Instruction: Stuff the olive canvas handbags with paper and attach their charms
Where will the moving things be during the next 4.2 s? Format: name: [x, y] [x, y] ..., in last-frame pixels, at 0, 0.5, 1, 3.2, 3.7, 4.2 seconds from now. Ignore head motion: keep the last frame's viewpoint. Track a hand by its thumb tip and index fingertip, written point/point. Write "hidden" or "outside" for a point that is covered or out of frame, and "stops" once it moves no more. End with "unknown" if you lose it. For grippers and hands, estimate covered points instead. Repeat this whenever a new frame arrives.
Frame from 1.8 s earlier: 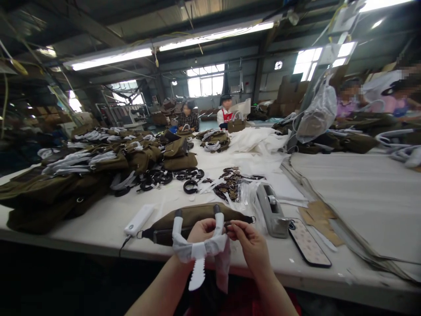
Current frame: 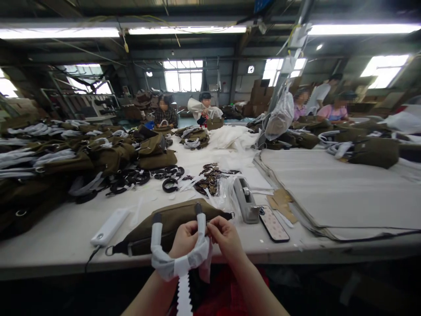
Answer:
left hand: [214, 233]/[210, 233] [204, 231]/[206, 226] outside [146, 234]/[142, 224] stops
right hand: [208, 224]/[210, 232] [212, 226]/[210, 217] [194, 233]/[187, 217] [193, 231]/[190, 216] unknown

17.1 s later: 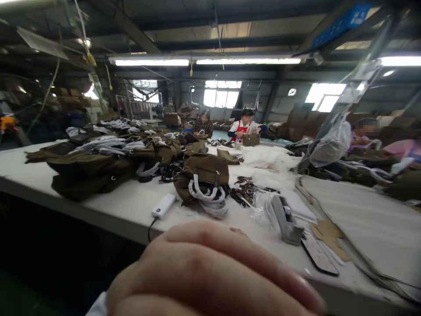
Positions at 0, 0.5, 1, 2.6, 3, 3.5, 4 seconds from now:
olive canvas handbag with wrapped handles: [206, 173] [206, 173] [206, 173] [226, 290] outside [201, 269] [199, 264]

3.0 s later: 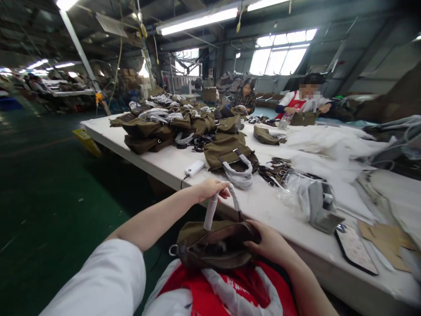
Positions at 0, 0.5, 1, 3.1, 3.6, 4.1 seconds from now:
olive canvas handbag with wrapped handles: [216, 244] [218, 216] [217, 212] [236, 226] [247, 211] [231, 208]
coiled black strap: hidden hidden hidden [211, 178] [223, 182] [218, 185]
left hand: [234, 182]/[227, 193] [220, 210]/[217, 214] [207, 194]/[209, 198] [219, 171]/[216, 175] [228, 177]/[223, 180] unknown
right hand: [246, 242]/[244, 223] [235, 209]/[236, 215] [227, 206]/[230, 214] [252, 230]/[253, 244] [271, 224]/[268, 227] [259, 213]/[261, 214]

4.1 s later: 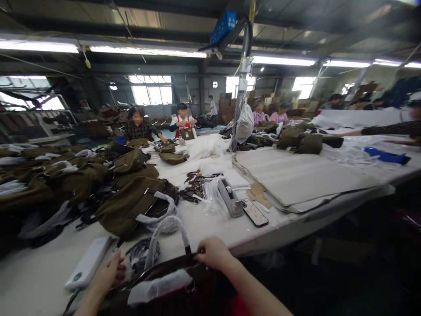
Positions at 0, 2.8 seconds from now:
olive canvas handbag with wrapped handles: [164, 290] [180, 254]
right hand: [197, 256]/[199, 254] [272, 196]/[271, 199]

